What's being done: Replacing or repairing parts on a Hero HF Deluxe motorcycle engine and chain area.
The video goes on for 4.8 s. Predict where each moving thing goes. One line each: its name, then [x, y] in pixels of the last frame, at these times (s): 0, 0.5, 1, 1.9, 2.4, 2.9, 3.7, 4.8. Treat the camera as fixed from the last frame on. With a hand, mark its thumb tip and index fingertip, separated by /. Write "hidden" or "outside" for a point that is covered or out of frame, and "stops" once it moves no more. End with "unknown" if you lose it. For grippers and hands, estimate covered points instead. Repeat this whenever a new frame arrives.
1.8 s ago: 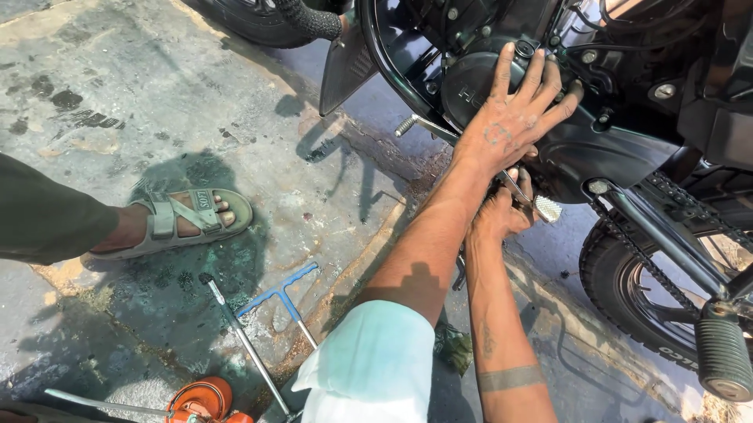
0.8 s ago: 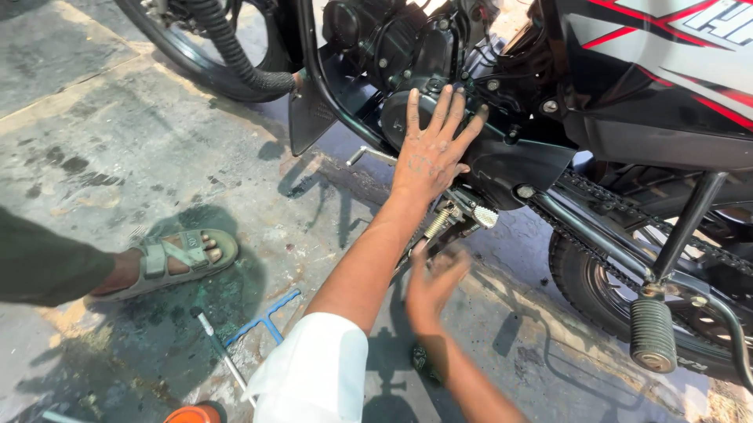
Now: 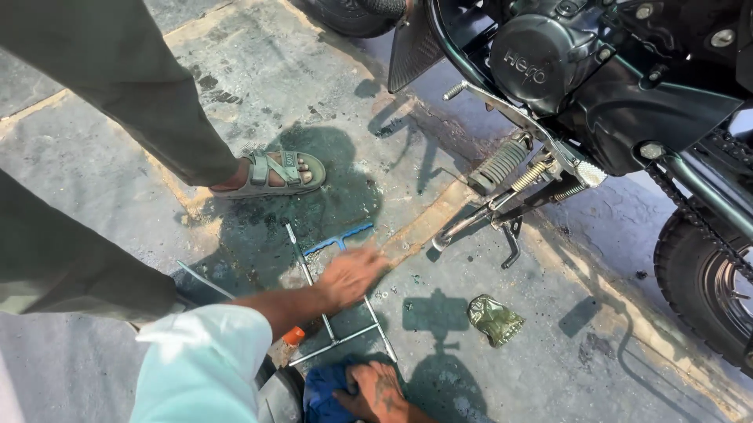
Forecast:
silver T-handle socket wrench: [311, 282] [316, 289] [361, 252] [462, 282] [530, 295] [542, 236] [609, 193] [607, 158]
blue cloth: [327, 394] [318, 382] [385, 373] outside outside outside outside hidden
left hand: [366, 275]/[379, 263] [306, 258]/[306, 268] [378, 228]/[372, 212] [449, 281]/[452, 253] [463, 310]/[495, 284] [538, 175]/[539, 209] [607, 140]/[618, 122] [469, 226]/[439, 228]
right hand: [336, 396]/[355, 388] [319, 343]/[332, 329] [366, 363]/[373, 367] outside/[741, 186] [573, 202]/[535, 210] [455, 310]/[446, 270] [508, 226]/[515, 196] [536, 168]/[519, 148]

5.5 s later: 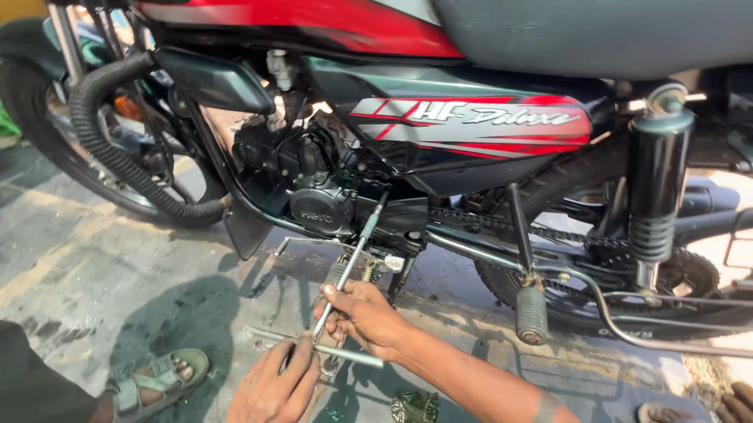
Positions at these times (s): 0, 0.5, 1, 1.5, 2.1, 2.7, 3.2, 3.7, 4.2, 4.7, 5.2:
left hand: [311, 417]/[306, 398] [313, 345]/[296, 308] [294, 342]/[332, 376] [337, 387]/[360, 354] [313, 347]/[315, 335] [315, 348]/[350, 366] [378, 413]/[375, 391] [335, 362]/[331, 329] [329, 361]/[316, 341] [337, 375]/[352, 370] [327, 347]/[318, 333]
right hand: [327, 285]/[323, 298] [330, 278]/[318, 283] [340, 265]/[321, 270] [346, 270]/[332, 274] [344, 284]/[336, 284] [346, 284]/[337, 278] [344, 282]/[335, 277] [348, 277]/[336, 274] [347, 274]/[335, 273] [341, 281]/[331, 279] [340, 275]/[331, 279]

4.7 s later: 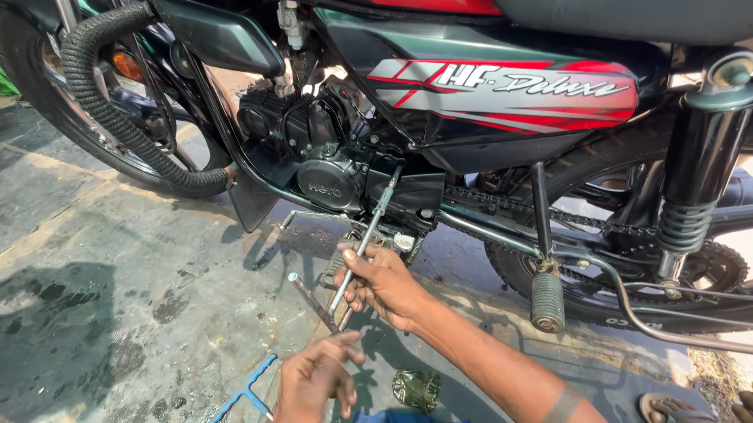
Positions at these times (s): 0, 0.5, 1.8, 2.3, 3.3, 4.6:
silver T-handle socket wrench: [358, 253] [356, 251] [359, 258] [359, 255] [359, 253] [363, 270]
left hand: [341, 346]/[355, 342] [332, 318]/[323, 303] [337, 329]/[332, 320] [305, 306]/[347, 325] [335, 360]/[331, 337] [351, 381]/[340, 378]
right hand: [349, 253]/[338, 251] [348, 246]/[338, 250] [355, 246]/[347, 255] [356, 245]/[348, 253] [357, 241]/[346, 248] [355, 268]/[351, 276]

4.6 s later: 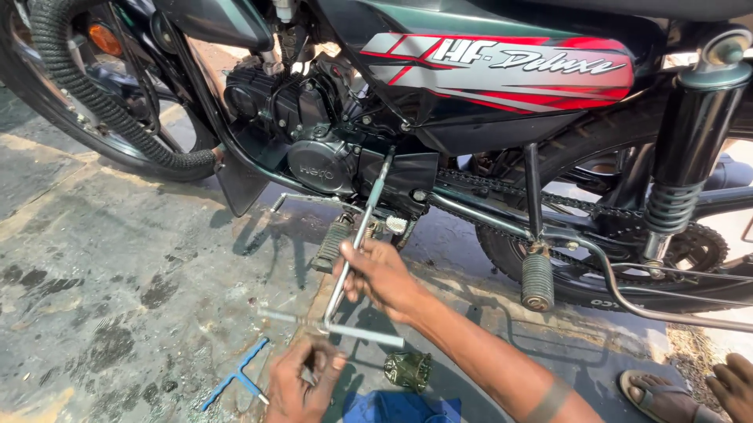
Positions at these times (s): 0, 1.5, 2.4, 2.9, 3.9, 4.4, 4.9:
silver T-handle socket wrench: [354, 247] [356, 276] [360, 286] [372, 296] [356, 286] [354, 284] [350, 279]
left hand: [341, 356]/[331, 353] [331, 238]/[293, 225] [280, 196]/[278, 228] [285, 203]/[280, 217] [295, 215]/[277, 219] stops
right hand: [346, 245]/[342, 253] [351, 264]/[342, 277] [354, 269]/[342, 282] [361, 289]/[349, 302] [349, 275]/[337, 285] [348, 273]/[337, 285] [351, 258]/[339, 277]

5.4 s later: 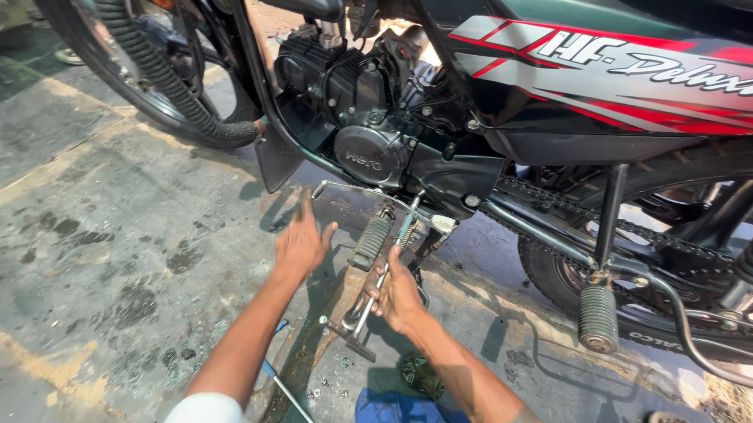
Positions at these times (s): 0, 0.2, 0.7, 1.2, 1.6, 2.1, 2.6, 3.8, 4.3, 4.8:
left hand: [332, 223]/[303, 194] [326, 309]/[325, 333] [408, 322]/[391, 302] [358, 341]/[369, 328] [364, 318]/[380, 320] [371, 310]/[383, 318] [348, 317]/[351, 298] [362, 346]/[356, 347] [351, 354]/[347, 342] [351, 381]/[353, 387]
right hand: [400, 246]/[380, 272] [395, 243]/[376, 272] [391, 225]/[379, 249] [382, 255]/[375, 269] [389, 246]/[381, 260] [392, 237]/[382, 253] [378, 266]/[373, 285] [357, 296]/[355, 313] [360, 289]/[359, 311] [360, 286]/[358, 308]

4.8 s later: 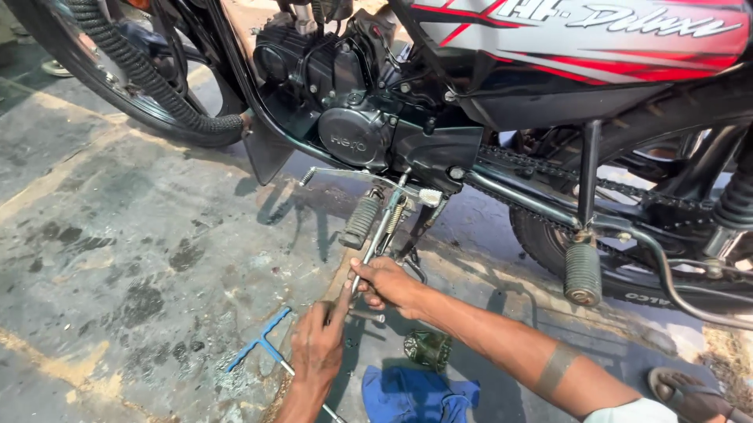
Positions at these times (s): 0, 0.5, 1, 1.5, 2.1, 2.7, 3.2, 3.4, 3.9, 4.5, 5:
left hand: [353, 354]/[356, 361] [366, 323]/[350, 316] [363, 322]/[359, 311] [329, 319]/[340, 322] [318, 311]/[308, 301] [343, 315]/[326, 302] [358, 313]/[345, 306] [332, 313]/[322, 289] [360, 325]/[332, 298] [369, 320]/[367, 314] [355, 314]/[363, 311]
right hand: [354, 261]/[353, 283] [350, 264]/[350, 282] [359, 263]/[361, 284] [358, 255]/[356, 274] [354, 261]/[351, 280] [360, 255]/[360, 276] [355, 257]/[356, 278] [356, 262]/[354, 280] [355, 265]/[354, 285] [358, 269]/[355, 290] [396, 218]/[393, 228]

